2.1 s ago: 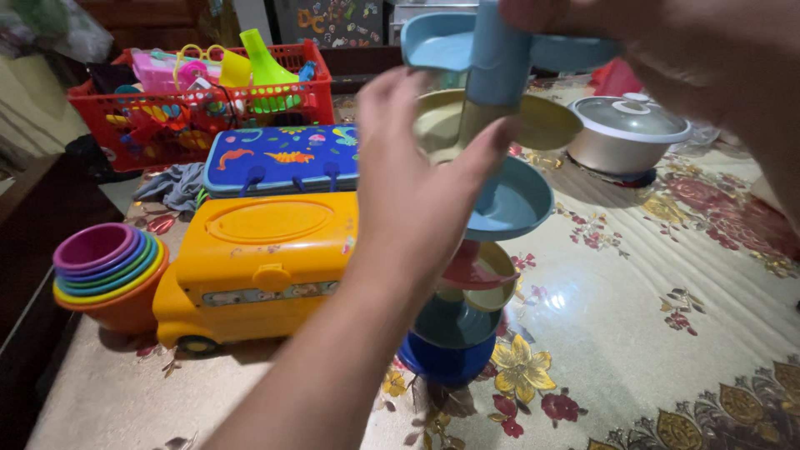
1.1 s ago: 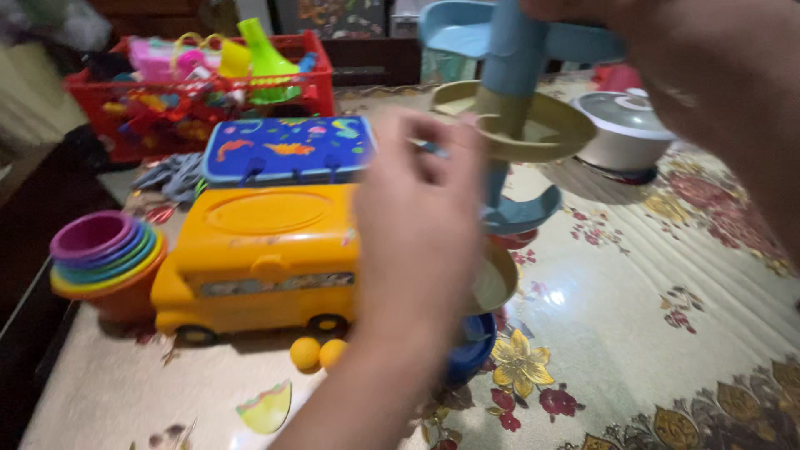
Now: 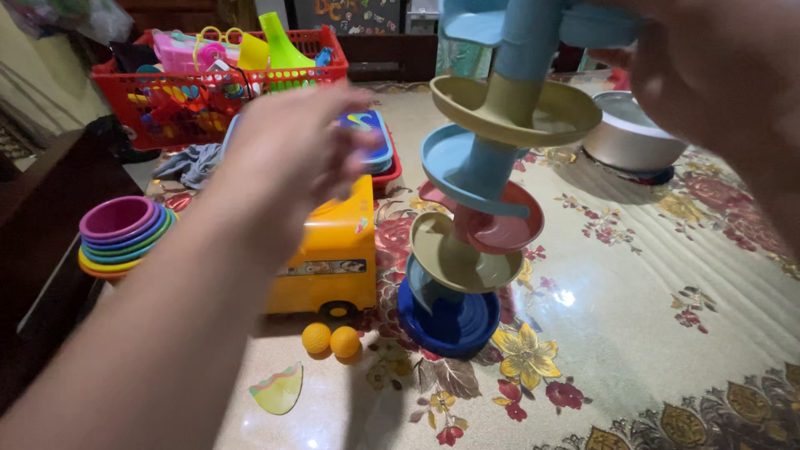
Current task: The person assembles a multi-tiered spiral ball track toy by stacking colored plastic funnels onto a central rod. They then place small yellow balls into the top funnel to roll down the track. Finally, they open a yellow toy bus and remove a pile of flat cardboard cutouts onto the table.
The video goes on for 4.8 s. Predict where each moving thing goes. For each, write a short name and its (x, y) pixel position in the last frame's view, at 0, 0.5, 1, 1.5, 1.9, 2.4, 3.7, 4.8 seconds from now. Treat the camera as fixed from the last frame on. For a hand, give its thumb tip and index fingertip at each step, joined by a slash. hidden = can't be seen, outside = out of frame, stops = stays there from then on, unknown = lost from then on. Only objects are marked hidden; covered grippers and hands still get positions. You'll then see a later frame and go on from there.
small yellow ball: (345, 341) (345, 341) (349, 349) (420, 279) (452, 277) (482, 275) stops
small yellow ball: (316, 337) hidden hidden hidden hidden hidden (473, 269) hidden
left hand: (344, 96)/(363, 112) (366, 352)/(346, 297) (363, 376)/(369, 344) (416, 313)/(395, 249) (535, 123)/(506, 10) (503, 130)/(496, 106) (441, 247)/(445, 231) (416, 182)/(413, 178)
right hand: (564, 42)/outside (535, 220)/(575, 141) (404, 408)/(389, 356) (388, 302)/(388, 276) outside (703, 42)/(677, 25) (477, 294)/(492, 225) unknown

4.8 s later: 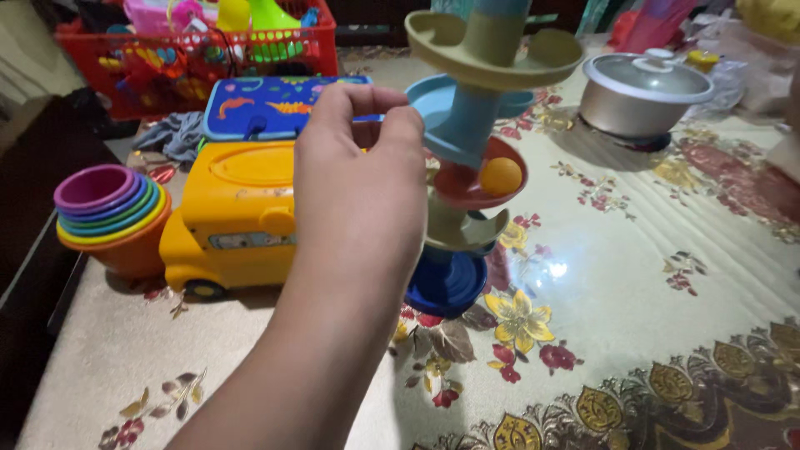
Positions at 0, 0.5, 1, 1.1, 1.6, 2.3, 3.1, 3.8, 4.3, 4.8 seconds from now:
yellow-green wedge cardboard cutout: (273, 349) (273, 349) (273, 349) (273, 349) (273, 349) (273, 349) (307, 349) (287, 333) (279, 383) (234, 311)
left hand: (409, 110)/(406, 109) (420, 145)/(416, 139) (401, 172)/(396, 167) (398, 181)/(393, 176) (380, 229)/(376, 228) (370, 273)/(359, 261) (326, 357)/(302, 305) (273, 327)/(277, 330) (256, 374)/(267, 372) (225, 295)/(236, 304)

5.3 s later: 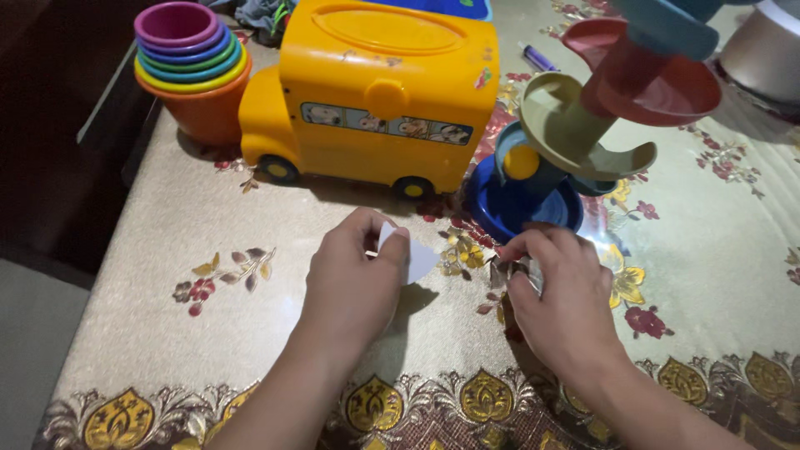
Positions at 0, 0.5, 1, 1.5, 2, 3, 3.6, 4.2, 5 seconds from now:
multicolored spiral ball tower: (628, 69) (636, 55) (682, 28) (675, 3) outside stops
yellow-green wedge cardboard cutout: (410, 254) (441, 252) (467, 239) (383, 165) (288, 81) hidden hidden hidden hidden
yellow toy bus: (375, 112) (375, 112) (375, 112) (375, 112) (388, 98) (446, 110) (439, 132) (411, 148) (412, 122)
yellow toy bus lid: (390, 42) (390, 42) (390, 42) (390, 42) (402, 23) (486, 22) outside outside (506, 56)
left hand: (401, 232)/(397, 245) (431, 233)/(423, 251) (450, 226)/(444, 243) (413, 201)/(403, 214) (321, 90)/(293, 74) (393, 85)/(354, 78) outside (363, 14)/(358, 44) (332, 58)/(352, 78)
right hand: (515, 281)/(509, 263) (528, 282)/(522, 239) (563, 233)/(555, 194) (564, 196)/(563, 170) (488, 121)/(494, 64) (495, 64)/(461, 104) outside (474, 122)/(465, 112) (471, 74)/(472, 41)

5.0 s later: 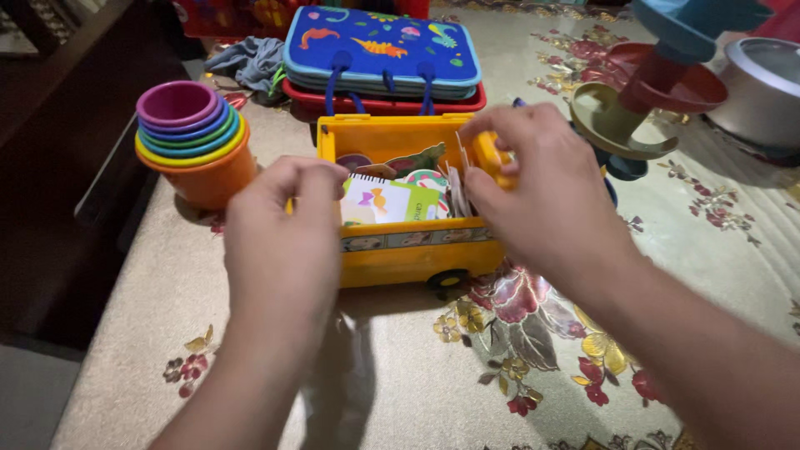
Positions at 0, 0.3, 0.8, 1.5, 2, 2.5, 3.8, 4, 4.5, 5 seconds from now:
yellow-green wedge cardboard cutout: hidden (339, 260) (319, 267) (372, 323) (403, 356) (354, 394) (285, 366) (275, 361) stops
yellow toy bus: (400, 225) (398, 226) (391, 232) (406, 240) (409, 248) (393, 268) (393, 268) (397, 245) (400, 234) (412, 209)
bunch of cardboard cutouts with candy card and duck pond piece: (388, 202) (386, 201) (376, 193) (399, 194) (426, 195) (441, 175) outside stops
bunch of cardboard cutouts with brown bear: hidden hidden hidden hidden hidden hidden (389, 192) (392, 191) (389, 179) (458, 103)
left hand: (323, 164)/(344, 176) (380, 229)/(368, 221) (364, 236)/(338, 208) (425, 305)/(409, 266) (426, 283)/(410, 265) (336, 309)/(351, 317) (353, 272)/(310, 216) (380, 257)/(346, 195) (393, 269)/(357, 199) (390, 244)/(361, 175)
right hand: (458, 172)/(458, 138) (439, 218)/(426, 154) (409, 231)/(394, 164) (429, 221)/(408, 177) (454, 203)/(435, 172) (489, 201)/(477, 172) (422, 218)/(415, 183) (416, 217)/(413, 181) (387, 201)/(395, 177) (444, 38)/(462, 53)

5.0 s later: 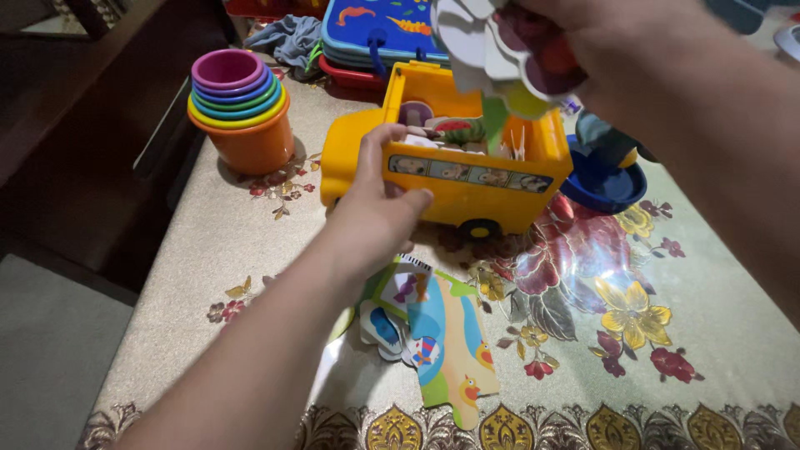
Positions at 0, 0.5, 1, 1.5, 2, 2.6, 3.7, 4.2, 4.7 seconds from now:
yellow toy bus: (450, 162) (454, 159) (455, 160) (470, 159) (471, 162) (474, 158) (475, 160) (459, 167) (449, 160)
bunch of cardboard cutouts with brown bear: (506, 50) (430, 278) (441, 306) stops
bunch of cardboard cutouts with green ambulance: (448, 131) (448, 131) (448, 131) (451, 151) (447, 165) (445, 161) (462, 152) (490, 115) hidden
left hand: (426, 197)/(401, 134) (378, 176)/(344, 138) (431, 130)/(406, 131) (446, 180)/(391, 133) (442, 173)/(393, 142) (443, 178)/(392, 143) (437, 172)/(398, 144) (438, 159)/(405, 139) (426, 139)/(404, 132)
right hand: outside/(510, 10) (426, 276)/(431, 236) (500, 163)/(490, 140) (459, 191)/(495, 129) (437, 188)/(469, 155) (445, 199)/(450, 128) (457, 189)/(422, 153) (501, 130)/(467, 97) unknown

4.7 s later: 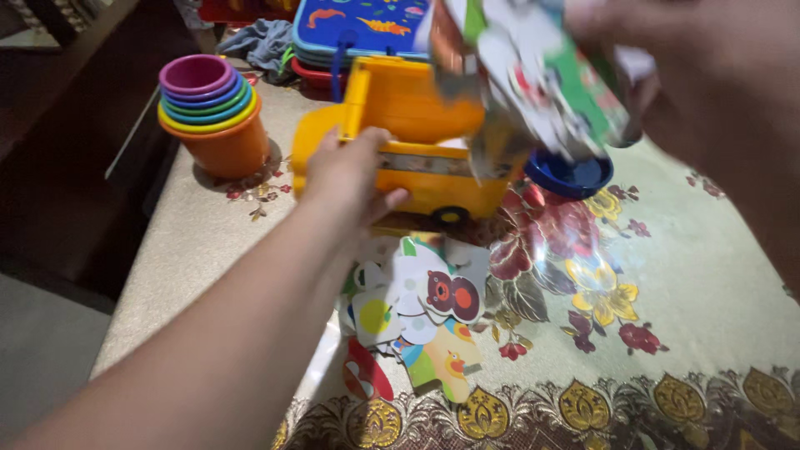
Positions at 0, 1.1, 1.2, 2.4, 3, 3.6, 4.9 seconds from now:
yellow toy bus: (406, 150) (400, 137) (397, 136) (411, 123) (408, 126) (406, 127) (400, 131)
small bunch of white-backed cardboard cutouts: hidden (403, 152) (403, 152) (398, 155) (389, 146) (397, 93) (538, 284)
few small cardboard cutouts: hidden hidden hidden hidden hidden (369, 148) (398, 167)
left hand: (383, 130)/(363, 125) (374, 169)/(327, 137) (374, 169)/(328, 138) (386, 166)/(338, 134) (383, 167)/(336, 138) (382, 156)/(332, 131) (374, 188)/(325, 149)

